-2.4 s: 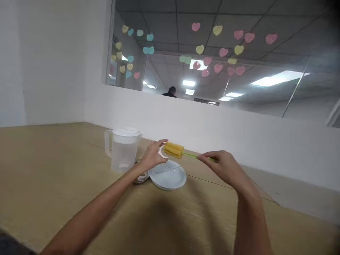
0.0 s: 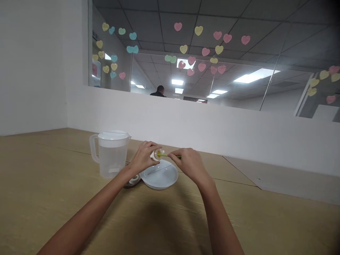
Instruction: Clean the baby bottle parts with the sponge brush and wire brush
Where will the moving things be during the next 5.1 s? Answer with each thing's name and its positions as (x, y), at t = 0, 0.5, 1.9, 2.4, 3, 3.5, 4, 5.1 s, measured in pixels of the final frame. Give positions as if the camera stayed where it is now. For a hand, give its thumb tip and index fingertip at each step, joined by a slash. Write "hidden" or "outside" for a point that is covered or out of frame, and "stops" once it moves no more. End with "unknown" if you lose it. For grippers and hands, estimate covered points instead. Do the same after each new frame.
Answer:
yellow sponge brush with green handle: (164, 155) (164, 155) (163, 157) (164, 159) (161, 158) (160, 157) (165, 152) (169, 147)

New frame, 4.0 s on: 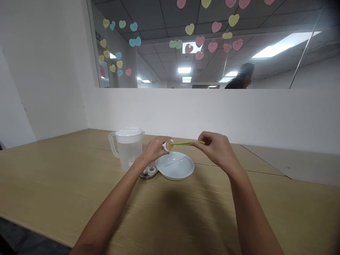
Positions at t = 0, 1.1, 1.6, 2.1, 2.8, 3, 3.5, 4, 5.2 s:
yellow sponge brush with green handle: (179, 144) (183, 139) (185, 137) (222, 130) (218, 135) (218, 136) (218, 138) (216, 139) (213, 144)
left hand: (170, 153)/(173, 139) (172, 150)/(173, 135) (173, 150)/(173, 134) (169, 150)/(176, 143) (176, 150)/(179, 150) (178, 151)/(180, 151) (178, 153)/(180, 153) (176, 151)/(179, 152) (171, 148)/(180, 149)
right hand: (191, 143)/(201, 148) (202, 133)/(207, 136) (205, 130)/(209, 132) (254, 121)/(270, 123) (246, 123)/(257, 124) (245, 123)/(255, 124) (245, 125)/(256, 126) (243, 125)/(252, 125) (239, 129)/(245, 129)

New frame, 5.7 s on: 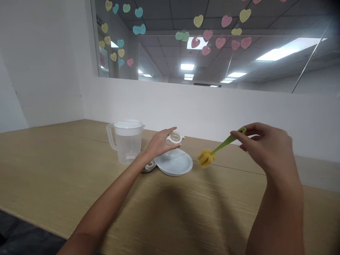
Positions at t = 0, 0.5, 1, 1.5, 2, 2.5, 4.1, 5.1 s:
yellow sponge brush with green handle: (215, 151) (213, 182) (208, 183) (205, 184) (203, 184) hidden (202, 186) (202, 186)
clear baby bottle with white handles: (173, 140) (184, 165) (185, 186) (182, 186) stops
thin wire brush: (178, 156) (178, 156) (178, 156) (178, 156) (178, 156) (178, 156) (178, 156) (199, 137)
left hand: (180, 146)/(177, 128) (192, 166)/(196, 145) (190, 196)/(202, 165) (187, 197)/(199, 169) (185, 193)/(196, 170) (173, 159)/(177, 143) (144, 157)/(146, 152) (172, 151)/(171, 146)
right hand: (233, 133)/(238, 135) (212, 151)/(215, 154) (206, 157)/(207, 154) (204, 163)/(205, 160) (201, 163)/(202, 163) unknown

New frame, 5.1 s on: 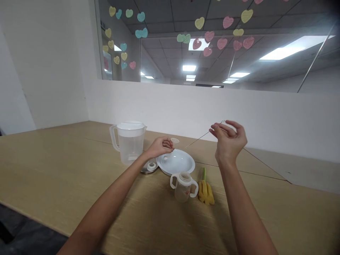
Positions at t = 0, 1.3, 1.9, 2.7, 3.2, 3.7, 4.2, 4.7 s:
thin wire brush: (200, 138) (188, 135) (184, 139) (182, 143) (182, 142) (182, 141) (201, 134) hidden
clear bottle straw with round disc and weight: (171, 145) (177, 145) (179, 146) (178, 145) (179, 145) (179, 144) (186, 144) (177, 142)
left hand: (174, 151)/(173, 147) (180, 146)/(180, 148) (181, 148)/(183, 149) (182, 147)/(181, 151) (182, 147)/(182, 151) (182, 147)/(184, 148) (186, 146)/(189, 148) (178, 143)/(181, 141)
right hand: (214, 126)/(224, 122) (198, 128)/(202, 123) (193, 131)/(197, 128) (184, 137)/(186, 135) (184, 137)/(186, 137) (182, 139)/(184, 140) (208, 127)/(210, 128) unknown

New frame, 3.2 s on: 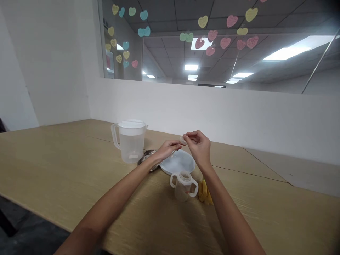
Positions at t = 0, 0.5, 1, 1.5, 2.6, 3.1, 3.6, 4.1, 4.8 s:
thin wire brush: (183, 141) (183, 140) (202, 133) hidden (191, 132) (184, 135) (193, 133) (205, 128) (220, 128)
clear bottle straw with round disc and weight: (180, 145) (180, 144) (186, 143) (178, 141) (178, 140) (180, 140) (184, 141) (188, 137) (193, 139)
left hand: (182, 146)/(182, 150) (182, 146)/(185, 148) (186, 145)/(189, 148) (179, 142)/(182, 140) (179, 141)/(182, 141) (182, 143)/(183, 145) (184, 142)/(186, 145) (188, 139)/(191, 144) (189, 142)/(192, 145)
right hand: (185, 137)/(187, 136) (183, 138)/(185, 139) (209, 127)/(211, 128) unknown

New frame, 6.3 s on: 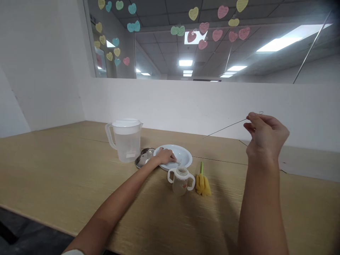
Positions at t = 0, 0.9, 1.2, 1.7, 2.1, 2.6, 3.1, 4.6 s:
thin wire brush: (233, 124) (188, 151) hidden hidden hidden (186, 158) (185, 158) (178, 157)
clear bottle straw with round disc and weight: (175, 159) (181, 142) (186, 152) (184, 152) (185, 159) (182, 169) (179, 174) (177, 178)
white bottle collar with nipple: (150, 163) (150, 163) hidden hidden hidden hidden hidden (151, 147)
left hand: (175, 161)/(176, 162) (184, 143)/(185, 141) (191, 156)/(192, 151) (189, 155)/(191, 150) (189, 162)/(188, 159) (183, 172)/(185, 170) (178, 175)/(186, 170) (151, 145)/(151, 147)
right hand: (248, 115)/(253, 118) (192, 147)/(193, 146) (191, 153)/(191, 152) (191, 156)/(190, 156) (194, 158)/(193, 160) (194, 159)/(192, 158) (194, 159)/(192, 159) (186, 143)/(185, 143)

